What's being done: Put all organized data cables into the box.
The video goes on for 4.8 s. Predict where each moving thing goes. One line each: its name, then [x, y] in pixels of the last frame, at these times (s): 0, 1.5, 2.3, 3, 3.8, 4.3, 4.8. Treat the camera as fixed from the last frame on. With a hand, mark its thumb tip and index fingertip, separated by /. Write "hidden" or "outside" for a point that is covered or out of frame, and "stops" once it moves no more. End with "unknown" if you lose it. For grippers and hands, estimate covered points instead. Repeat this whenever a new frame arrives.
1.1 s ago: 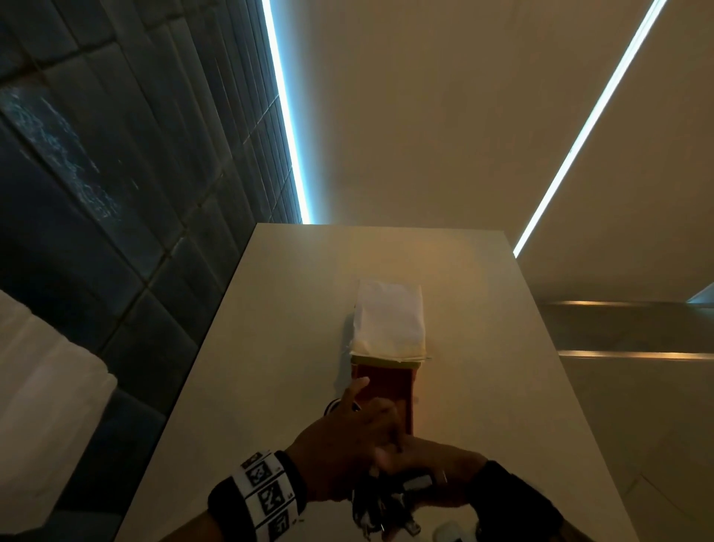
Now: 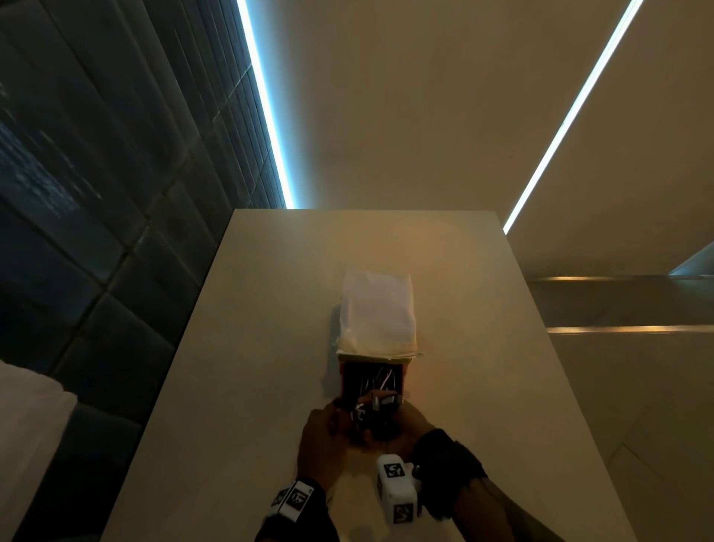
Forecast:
left hand: [346, 412]/[347, 405] [364, 430]/[359, 390] [352, 438]/[360, 417] [387, 449]/[364, 433] [320, 393]/[307, 378] [361, 400]/[352, 392] [352, 415]/[346, 414]
right hand: [368, 400]/[362, 408] [400, 419]/[402, 420] [379, 431]/[394, 439] [389, 429]/[396, 438] [382, 418]/[395, 430] [379, 419]/[392, 426] [391, 406]/[405, 436]

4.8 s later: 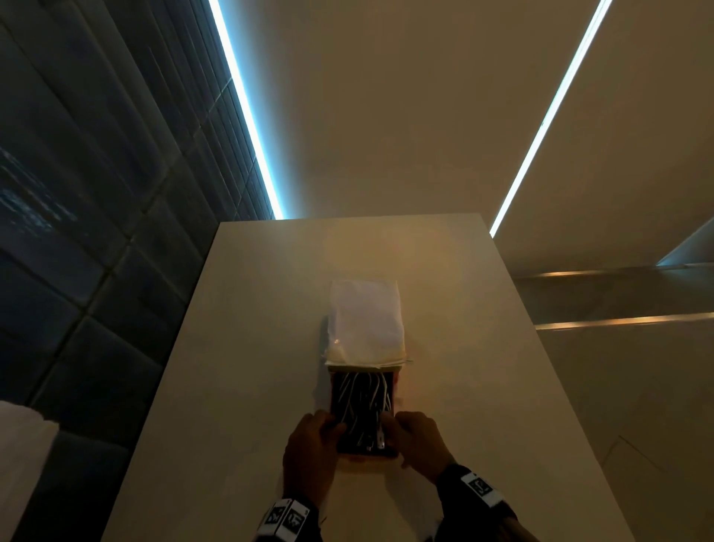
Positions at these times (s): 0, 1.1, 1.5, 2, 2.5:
bundle of black and white data cables: [364, 410] [362, 392] [363, 382] hidden hidden
reddish-brown box drawer: [364, 415] [364, 400] [363, 388] [363, 380] [364, 376]
left hand: [343, 426]/[338, 426] [369, 419]/[353, 418] [359, 392]/[352, 387] [346, 384]/[327, 359] [344, 376]/[331, 358]
right hand: [383, 415]/[397, 445] [380, 393]/[397, 414] [388, 378]/[395, 394] [383, 389]/[395, 368] [378, 372]/[393, 362]

